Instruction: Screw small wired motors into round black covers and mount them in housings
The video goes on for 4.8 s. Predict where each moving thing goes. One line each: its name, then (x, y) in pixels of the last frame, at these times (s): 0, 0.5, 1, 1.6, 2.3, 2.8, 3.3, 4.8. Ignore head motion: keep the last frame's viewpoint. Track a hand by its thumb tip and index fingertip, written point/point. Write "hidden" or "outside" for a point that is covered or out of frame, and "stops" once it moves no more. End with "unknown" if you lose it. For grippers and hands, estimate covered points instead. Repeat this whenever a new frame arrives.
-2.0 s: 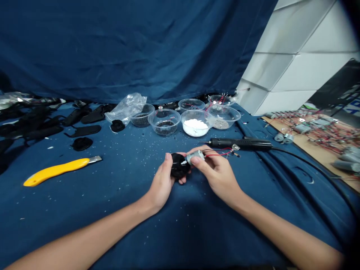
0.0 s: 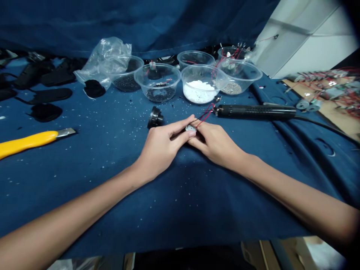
round black cover: (156, 119) (156, 119) (156, 119) (156, 119) (156, 119) (156, 119) (156, 119) (185, 112)
small silver wired motor: (191, 130) (186, 127) (198, 138) (196, 128) (198, 123) (187, 147) hidden (201, 117)
left hand: (194, 134)/(196, 117) (193, 131)/(192, 125) (208, 127)/(211, 134) (213, 132)/(194, 143) (212, 127)/(196, 137) (200, 126)/(194, 125) unknown
right hand: (184, 137)/(187, 135) (189, 128)/(190, 119) (202, 101)/(187, 115) (197, 105)/(177, 125) (197, 102)/(176, 119) (189, 107)/(189, 114) (224, 118)/(209, 109) (203, 124)/(197, 111)

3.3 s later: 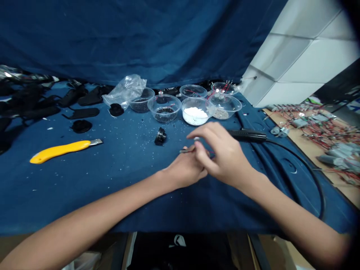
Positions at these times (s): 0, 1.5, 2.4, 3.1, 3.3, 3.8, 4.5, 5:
round black cover: (161, 137) (181, 135) (177, 135) (181, 142) (181, 146) (181, 144) (185, 137) (181, 135)
small silver wired motor: hidden (191, 139) (183, 139) (185, 144) (185, 146) (183, 148) (188, 142) (185, 141)
right hand: (199, 143)/(191, 138) (192, 144)/(189, 134) (199, 133)/(191, 134) (188, 148)/(181, 138) (188, 152)/(180, 141) (198, 141)/(190, 127) (190, 141)/(189, 132) (189, 142)/(188, 130)

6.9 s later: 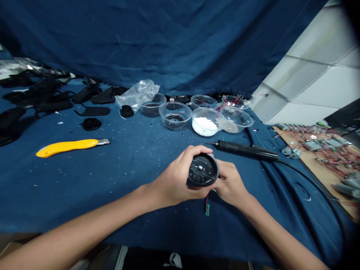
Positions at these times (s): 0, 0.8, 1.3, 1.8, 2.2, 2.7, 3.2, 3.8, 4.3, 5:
round black cover: (202, 170) (203, 169) (204, 172) (204, 171) (201, 157) (192, 144) (192, 147) (201, 166) (195, 166) (195, 166)
small silver wired motor: (201, 169) (201, 168) (201, 170) (202, 169) (200, 157) (197, 152) (197, 154) (203, 160) (198, 161) (198, 161)
black corded electric screwdriver: (246, 151) (246, 151) (246, 151) (246, 151) (246, 151) (246, 151) (246, 151) (246, 151) (246, 151) (276, 145)
left hand: (215, 188)/(212, 151) (217, 188)/(212, 152) (215, 188)/(212, 153) (215, 187)/(211, 152) (210, 183)/(204, 143) (199, 157)/(192, 141) (200, 156)/(193, 146) (209, 159)/(200, 156) (181, 115)/(183, 118) (182, 117)/(183, 118)
right hand: (202, 172)/(206, 181) (204, 172)/(202, 181) (206, 176)/(201, 179) (205, 176)/(198, 176) (197, 166)/(196, 165) (206, 154)/(203, 138) (201, 157)/(199, 145) (206, 161)/(203, 161) (238, 144)/(231, 152) (262, 138)/(256, 140)

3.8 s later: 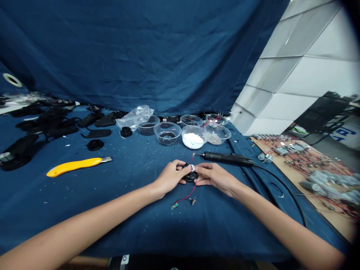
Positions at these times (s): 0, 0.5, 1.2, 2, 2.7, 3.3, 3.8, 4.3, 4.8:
round black cover: (190, 174) (186, 175) (186, 175) (186, 175) (186, 175) (186, 175) (186, 174) (196, 167) (203, 171)
black corded electric screwdriver: (228, 159) (228, 159) (245, 152) (230, 152) (229, 153) (231, 153) (245, 153) (270, 153) (278, 153)
left hand: (194, 166)/(188, 166) (172, 134)/(173, 135) (173, 134)/(174, 135) (198, 152)/(195, 152) (194, 155)/(194, 155) (194, 155)/(194, 156) (188, 184)/(198, 179) (193, 155)/(199, 160) (202, 166)/(205, 161)
right hand: (192, 169)/(191, 170) (219, 153)/(216, 161) (233, 148)/(231, 149) (234, 146)/(228, 148) (230, 146)/(226, 149) (232, 146)/(227, 150) (246, 147)/(244, 147) (269, 147)/(266, 146) (289, 150)/(262, 146)

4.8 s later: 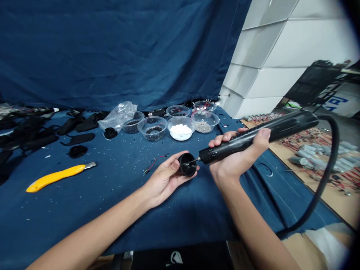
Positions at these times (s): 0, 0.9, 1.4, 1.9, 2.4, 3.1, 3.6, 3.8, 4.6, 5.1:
round black cover: (187, 164) (187, 167) (188, 167) (182, 162) (173, 175) stops
black corded electric screwdriver: (256, 136) (262, 142) (261, 147) (270, 156) (268, 128) (237, 132) (223, 135) (223, 139) (211, 147) (211, 147)
left hand: (180, 161)/(187, 154) (182, 162)/(186, 157) (183, 162)/(189, 157) (176, 157)/(183, 154) (176, 195)/(186, 177) (155, 138)/(157, 136) (163, 121)/(163, 122) (177, 131)/(177, 133) (188, 173)/(193, 173) (190, 173)/(195, 166)
right hand: (267, 131)/(241, 131) (268, 139)/(237, 138) (270, 157)/(239, 144) (286, 165)/(249, 147) (296, 114)/(264, 123) (251, 118)/(230, 126) (225, 114)/(215, 126) (235, 117)/(222, 128) (222, 130)/(214, 137) (222, 133)/(214, 140)

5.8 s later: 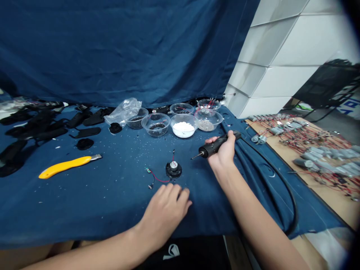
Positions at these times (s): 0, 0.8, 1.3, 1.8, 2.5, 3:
round black cover: (174, 170) (175, 167) (178, 158) stops
black corded electric screwdriver: (218, 145) (219, 145) (246, 135) (256, 135) (249, 139) (249, 141)
left hand: (186, 201)/(186, 190) (178, 178)/(181, 157) (169, 153)/(180, 152) (172, 154)/(183, 159) stops
right hand: (230, 131)/(221, 137) (232, 130)/(222, 138) (263, 126)/(239, 127) (262, 132)/(241, 128) (249, 136)/(234, 131) (251, 140)/(235, 133)

